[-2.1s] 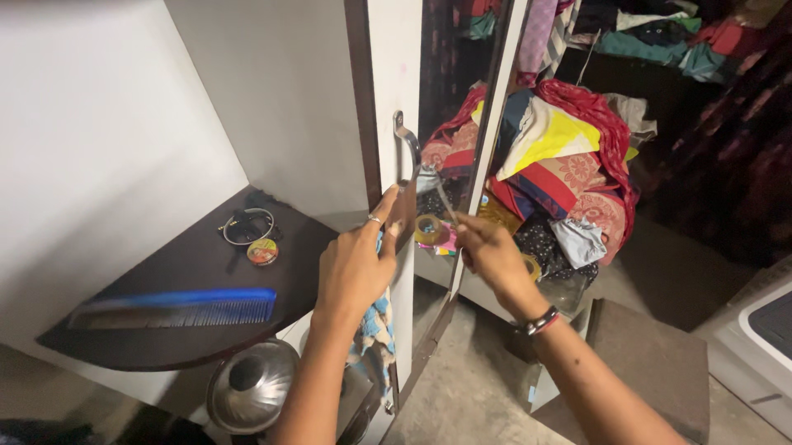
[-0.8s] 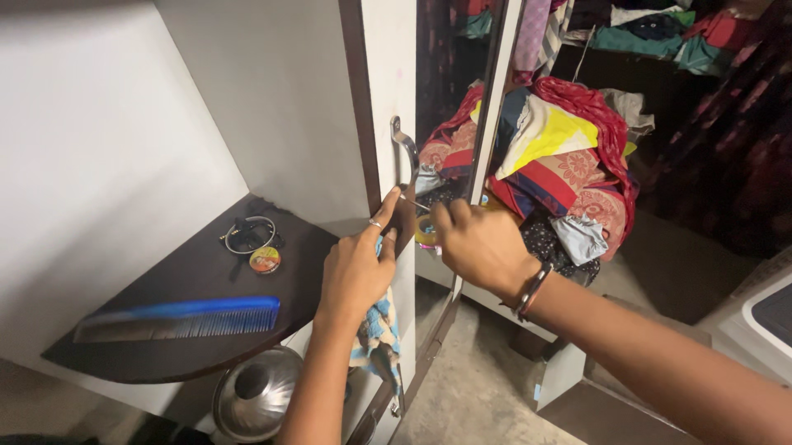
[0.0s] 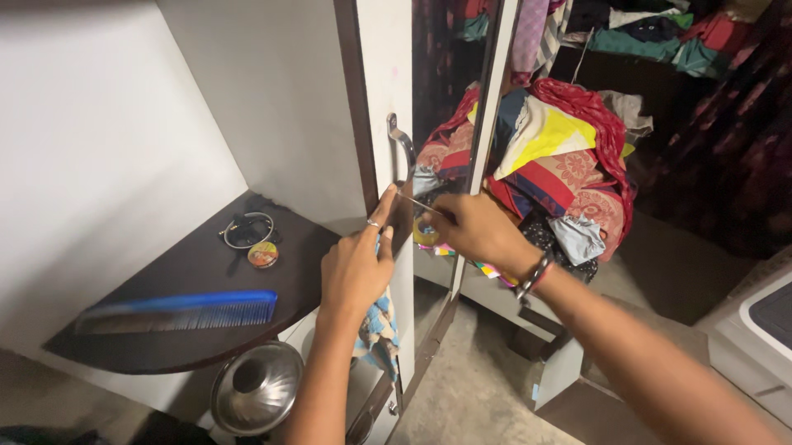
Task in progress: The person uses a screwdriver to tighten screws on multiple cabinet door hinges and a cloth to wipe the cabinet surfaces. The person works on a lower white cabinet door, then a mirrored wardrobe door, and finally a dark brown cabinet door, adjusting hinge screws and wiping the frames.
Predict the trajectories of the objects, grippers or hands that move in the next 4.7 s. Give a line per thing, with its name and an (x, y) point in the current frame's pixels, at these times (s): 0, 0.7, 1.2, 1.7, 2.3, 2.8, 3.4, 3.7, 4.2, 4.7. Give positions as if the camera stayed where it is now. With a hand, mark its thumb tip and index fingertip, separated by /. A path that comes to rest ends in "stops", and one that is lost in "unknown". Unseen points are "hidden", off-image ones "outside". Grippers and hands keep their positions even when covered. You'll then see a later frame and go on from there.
small red-handled screwdriver: (431, 210) (381, 227) (341, 240) hidden hidden hidden hidden hidden hidden hidden
blue and white striped cloth: (379, 331) (425, 298) (390, 102) (411, 281) (406, 235) (421, 257) (443, 257) (433, 240) (437, 240) (424, 312)
white mirrored cabinet door with metal handle: (437, 174) (437, 174) (437, 174) (437, 174) (437, 174) (438, 174) (455, 180) (456, 180) (450, 179) (446, 179)
left hand: (390, 234)/(390, 183) (394, 239)/(414, 251) (329, 227)/(354, 248) (378, 235)/(377, 224) (384, 236)/(400, 186) (387, 229)/(406, 175) (411, 211)/(378, 178) (412, 217)/(382, 196) (409, 230)/(383, 205) (402, 231)/(379, 206)
right hand: (426, 215)/(435, 221) (414, 304)/(425, 251) (391, 149)/(415, 100) (421, 290)/(422, 268) (405, 255)/(409, 233) (436, 264)/(431, 246) (450, 264)/(449, 251) (426, 265)/(433, 245) (440, 261)/(423, 243) (427, 260)/(414, 252)

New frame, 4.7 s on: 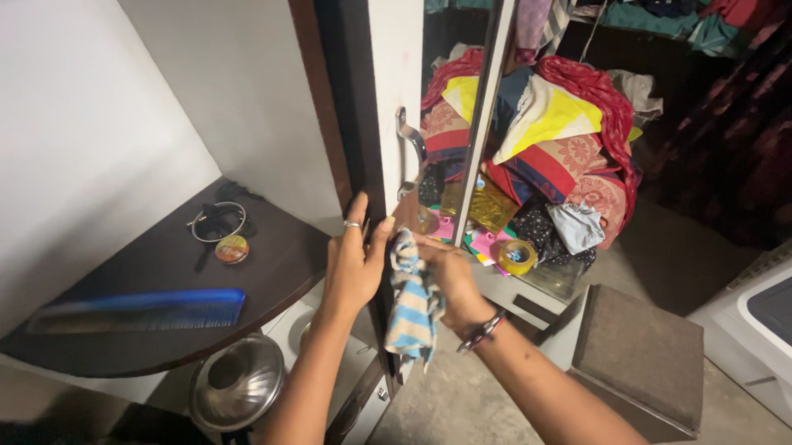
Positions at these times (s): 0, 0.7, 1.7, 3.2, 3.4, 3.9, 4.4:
small red-handled screwdriver: hidden hidden (354, 248) (423, 240) (417, 242) (411, 245) (402, 239)
blue and white striped cloth: (412, 303) (428, 225) (410, 244) (315, 331) (311, 327) (289, 324) (289, 322)
white mirrored cabinet door with metal handle: (436, 166) (440, 165) (432, 163) (423, 155) stops
left hand: (388, 220)/(365, 193) (393, 221)/(380, 227) (383, 235)/(339, 224) (386, 245)/(345, 241) (375, 230)/(334, 234) (368, 231)/(341, 247) (365, 233)/(338, 246)
right hand: (416, 250)/(403, 241) (424, 252)/(411, 230) (414, 255)/(416, 240) (425, 249)/(424, 253) (423, 246)/(426, 248) (416, 244)/(414, 256) (408, 237)/(403, 252)

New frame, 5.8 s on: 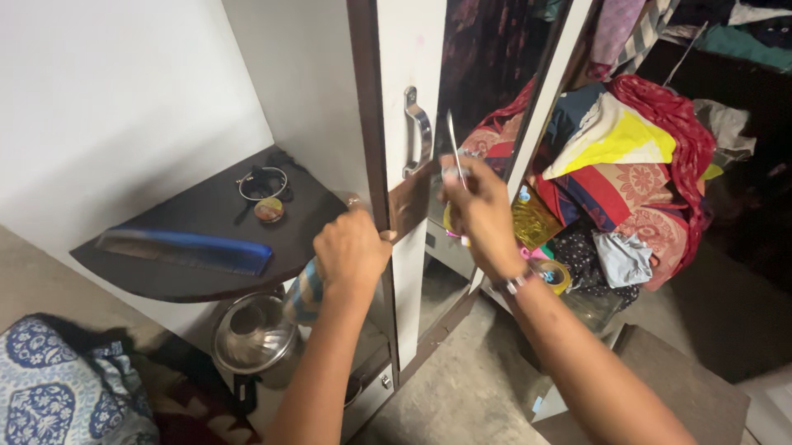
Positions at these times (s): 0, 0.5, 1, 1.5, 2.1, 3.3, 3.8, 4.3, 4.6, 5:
small red-handled screwdriver: (458, 163) (462, 161) (456, 163) (456, 252) (452, 249) (456, 247) (457, 248) (451, 244) (452, 243) (451, 251)
blue and white striped cloth: (304, 294) (298, 292) (316, 305) (386, 343) (382, 339) (385, 330) stops
white mirrored cabinet door with metal handle: (462, 156) (479, 167) (475, 165) stops
left hand: (391, 234)/(364, 233) (396, 245)/(352, 214) (406, 244)/(373, 230) (420, 247)/(394, 236) (419, 247)/(389, 229) stops
right hand: (442, 182)/(437, 176) (448, 172)/(440, 178) (445, 171)/(436, 176) (469, 251)/(451, 260) (463, 263)/(459, 256) (467, 261)/(468, 256) (469, 260)/(467, 255) (459, 245)/(457, 253) stops

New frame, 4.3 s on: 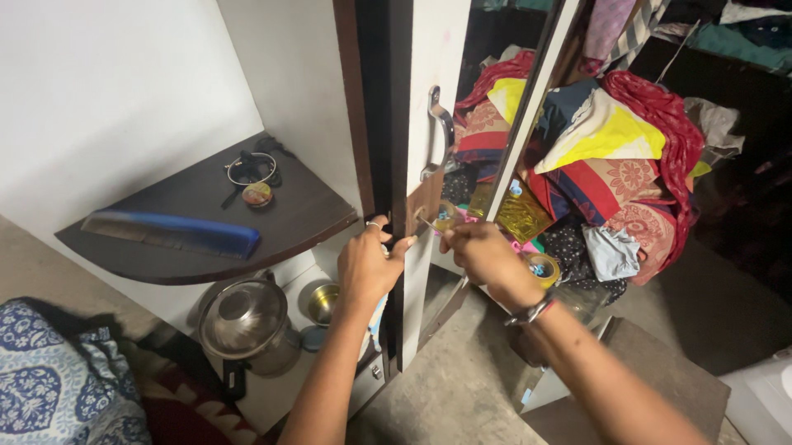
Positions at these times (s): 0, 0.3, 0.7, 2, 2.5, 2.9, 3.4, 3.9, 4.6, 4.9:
small red-handled screwdriver: (441, 232) (442, 232) (441, 239) (436, 225) (438, 227) (436, 235) (448, 238) (435, 222) (418, 219) (419, 215)
blue and white striped cloth: (377, 319) (376, 318) (378, 318) (382, 319) (384, 323) (384, 322) (348, 306) (307, 287) (304, 279) (308, 278)
white mirrored cabinet door with metal handle: (467, 157) (465, 156) (463, 156) (464, 155) (465, 157) (461, 156) (463, 157) (458, 153) (445, 149) (445, 149)
left hand: (411, 239)/(384, 217) (411, 237)/(382, 215) (408, 236)/(381, 214) (406, 234)/(382, 217) (405, 235)/(381, 217) (402, 234)/(380, 219) (401, 235)/(376, 237) (390, 221)/(337, 190) (380, 219)/(332, 189) (385, 213)/(331, 185)
right hand: (449, 233)/(446, 242) (453, 229)/(445, 244) (449, 233)/(444, 247) (449, 239)/(445, 224) (447, 235)/(446, 226) (443, 232)/(437, 247) (448, 241)/(448, 258) (435, 229)/(440, 232) (430, 230)/(425, 223) (436, 228)/(425, 218)

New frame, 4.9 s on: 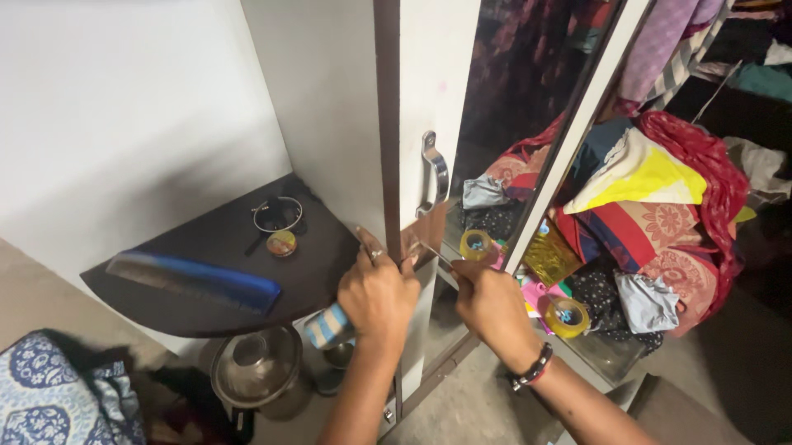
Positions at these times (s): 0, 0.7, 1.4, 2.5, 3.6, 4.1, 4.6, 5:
small red-handled screwdriver: (447, 262) (446, 279) (443, 275) (438, 264) (467, 200) (472, 202) (473, 198) (478, 241)
left hand: (411, 259)/(358, 228) (410, 258)/(357, 228) (409, 256)/(356, 227) (410, 261)/(356, 222) (414, 274)/(355, 226) (420, 286)/(357, 232) (416, 283)/(353, 227) (418, 278)/(353, 226)
right hand: (464, 278)/(453, 266) (450, 286)/(447, 282) (444, 278)/(437, 276) (455, 285)/(453, 271) (440, 206)/(442, 211) (444, 210)/(443, 211) (442, 207)/(442, 204) (478, 251)/(458, 247)

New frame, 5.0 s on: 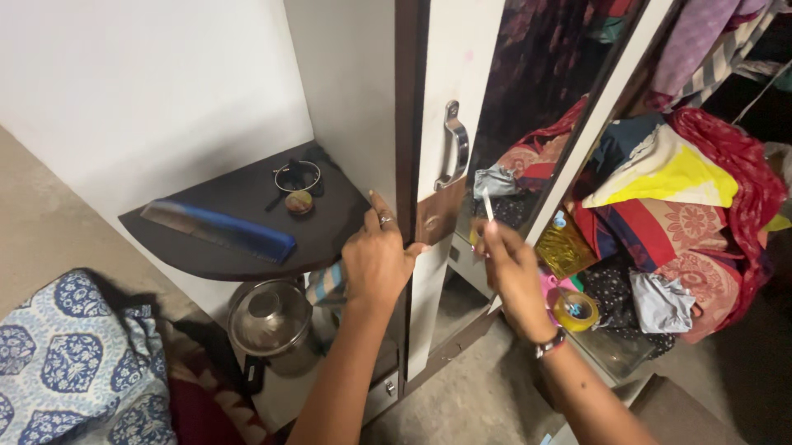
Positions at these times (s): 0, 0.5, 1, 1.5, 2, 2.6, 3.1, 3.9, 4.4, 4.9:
small red-handled screwdriver: (490, 218) (458, 220) (459, 249) (451, 253) (448, 243) (447, 240) (447, 233) (485, 160) (488, 159) (485, 190)
blue and white striped cloth: (327, 284) (335, 292) (337, 295) (341, 293) (340, 292) (340, 289) (341, 288) (328, 285) (319, 293) (316, 290)
left hand: (428, 251)/(368, 194) (420, 237)/(371, 198) (419, 236)/(370, 200) (423, 229)/(382, 216) (422, 232)/(380, 215) (420, 231)/(386, 221) (423, 227)/(379, 207) (408, 244)/(363, 189) (388, 239)/(380, 221) (385, 241)/(379, 228)
right hand: (489, 226)/(470, 222) (458, 232)/(452, 238) (464, 261)/(462, 251) (457, 261)/(451, 256) (459, 259)/(453, 243) (454, 255)/(442, 260) (466, 260)/(464, 246) (456, 166)/(453, 167) (459, 168)/(455, 173) (472, 199)/(464, 184)

